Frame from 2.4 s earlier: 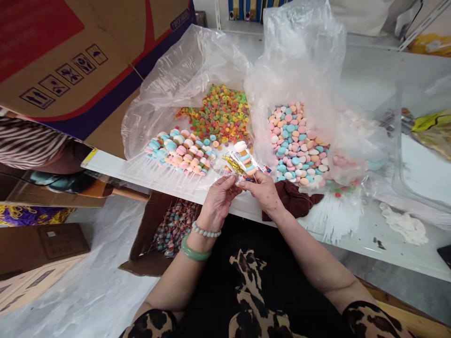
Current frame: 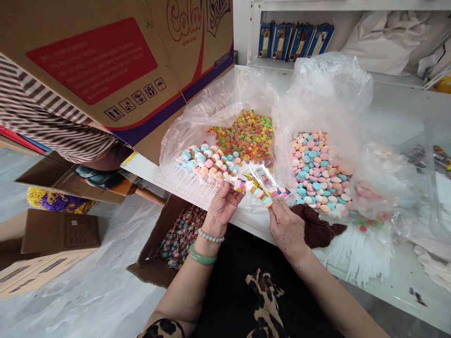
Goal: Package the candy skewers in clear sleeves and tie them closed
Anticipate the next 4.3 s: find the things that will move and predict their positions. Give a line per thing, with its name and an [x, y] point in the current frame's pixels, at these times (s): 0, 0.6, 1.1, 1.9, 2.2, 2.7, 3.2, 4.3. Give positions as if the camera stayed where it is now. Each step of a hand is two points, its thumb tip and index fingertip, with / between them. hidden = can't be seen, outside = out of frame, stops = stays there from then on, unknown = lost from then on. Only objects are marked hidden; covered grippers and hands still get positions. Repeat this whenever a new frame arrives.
pastel candy skewer: [258, 192] [253, 201] [254, 200] [254, 200] [254, 201] [252, 203] [252, 200] [250, 198]
left hand: [230, 180]/[228, 183] [232, 184]/[229, 186] [233, 186]/[229, 189] [235, 186]/[235, 187] [235, 185]/[232, 186] [240, 188]/[238, 188] [252, 193]/[248, 190] [250, 193]/[248, 191]
right hand: [273, 207]/[267, 205] [269, 210]/[266, 214] [264, 218]/[261, 222] [261, 218]/[259, 221] [265, 216]/[268, 224] [267, 212]/[264, 217] [255, 215]/[255, 221] [255, 215]/[252, 219]

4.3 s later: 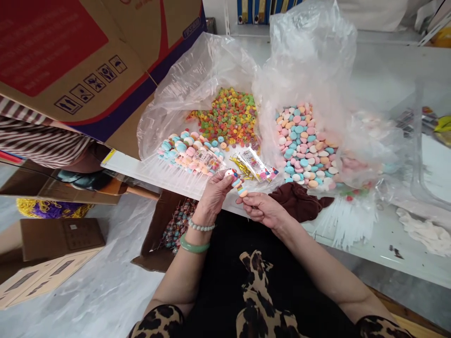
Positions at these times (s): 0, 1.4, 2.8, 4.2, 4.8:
left hand: [234, 177]/[233, 175] [229, 172]/[228, 173] [212, 165]/[216, 168] [234, 175]/[231, 175] [224, 171]/[223, 172]
right hand: [242, 199]/[240, 203] [248, 194]/[248, 202] [248, 195]/[244, 199] [247, 195]/[248, 196] [249, 194]/[249, 197]

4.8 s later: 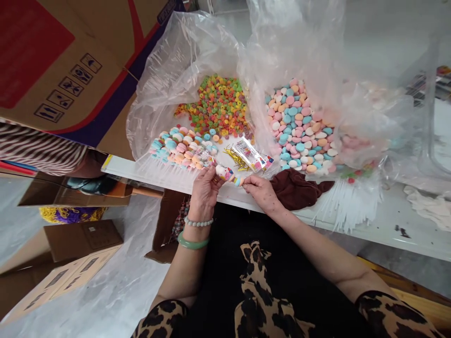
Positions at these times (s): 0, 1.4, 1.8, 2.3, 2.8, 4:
clear printed sleeve: [214, 165] [218, 167] [219, 165] [219, 165] [220, 167] [222, 174]
left hand: [214, 164]/[214, 165] [225, 170]/[230, 173] [238, 175]/[238, 176] [220, 163]/[225, 163] [219, 166]/[223, 166] [221, 168]/[225, 169]

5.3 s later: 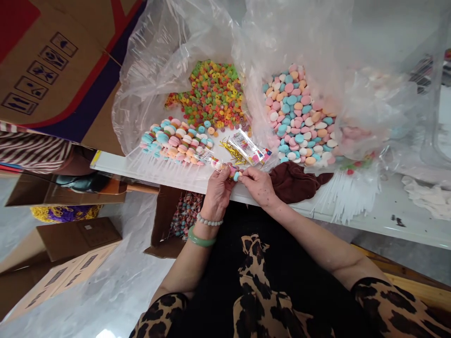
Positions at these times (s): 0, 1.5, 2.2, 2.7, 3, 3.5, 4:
pastel candy skewer: [226, 171] [223, 166] [226, 166] [219, 169] [214, 161] [210, 167] [197, 197]
clear printed sleeve: [217, 165] [218, 162] [220, 161] [214, 167] [211, 157] [209, 165] [194, 195]
left hand: [231, 165]/[231, 166] [222, 161]/[228, 162] [235, 167]/[234, 175] [220, 164]/[230, 170] [226, 166]/[235, 164] [219, 167]/[228, 167] [215, 202]/[221, 205]
right hand: [239, 177]/[241, 181] [237, 179]/[236, 185] [243, 178]/[233, 171] [231, 182]/[230, 176] [225, 176]/[231, 182] [224, 183]/[219, 176] [225, 197]/[227, 200]

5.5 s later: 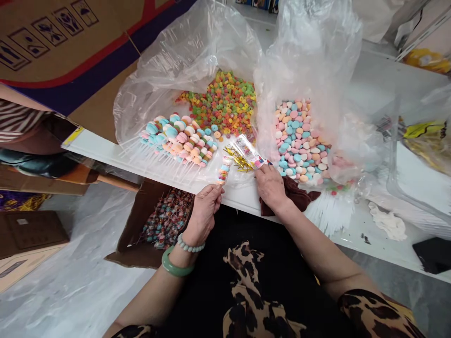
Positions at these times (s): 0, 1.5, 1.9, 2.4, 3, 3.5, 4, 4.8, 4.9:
pastel candy skewer: [225, 168] [227, 275] [218, 242] [210, 212] hidden hidden hidden hidden hidden
clear printed sleeve: [225, 164] [229, 281] [219, 245] [210, 214] hidden hidden hidden hidden hidden
clear printed sleeve: hidden hidden hidden hidden [246, 148] [258, 144] [244, 166] [169, 190] [165, 190]
left hand: [224, 185]/[222, 193] [222, 244]/[208, 244] [212, 188]/[218, 192] [216, 197]/[223, 207] [174, 226]/[167, 220] [218, 193]/[218, 196] [243, 187]/[242, 180] [179, 193]/[177, 192] [180, 193]/[179, 192]
right hand: [259, 175]/[256, 177] [221, 245]/[214, 244] [225, 179]/[224, 189] [220, 196]/[225, 200] [247, 164]/[251, 161] [267, 152]/[265, 151] [255, 168]/[254, 172] [203, 175]/[204, 179] [212, 173]/[212, 176]

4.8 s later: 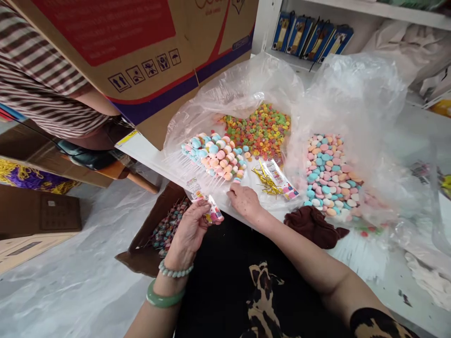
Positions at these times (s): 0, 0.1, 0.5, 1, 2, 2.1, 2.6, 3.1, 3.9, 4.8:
clear printed sleeve: [204, 202] [201, 201] [219, 196] [252, 194] [224, 175] [222, 176] [222, 180] [219, 182] [232, 186] [253, 186]
pastel candy skewer: [240, 174] [242, 169] [255, 176] [264, 174] [258, 199] [253, 199] [254, 200] [251, 205] [248, 203] [258, 196]
left hand: [213, 206]/[210, 205] [215, 207]/[212, 204] [231, 198]/[230, 199] [266, 194]/[259, 196] [223, 175]/[225, 179] [223, 176]/[221, 176] [231, 183]/[227, 187] [230, 183]/[228, 181] [235, 186]/[237, 187] [260, 191]/[259, 194]
right hand: [231, 191]/[230, 195] [240, 190]/[238, 194] [262, 190]/[263, 192] [270, 203]/[271, 206] [277, 217]/[272, 221] [277, 219]/[271, 222] [273, 217]/[272, 222] [269, 221]/[270, 226] [265, 219]/[265, 224] [272, 212]/[269, 219]

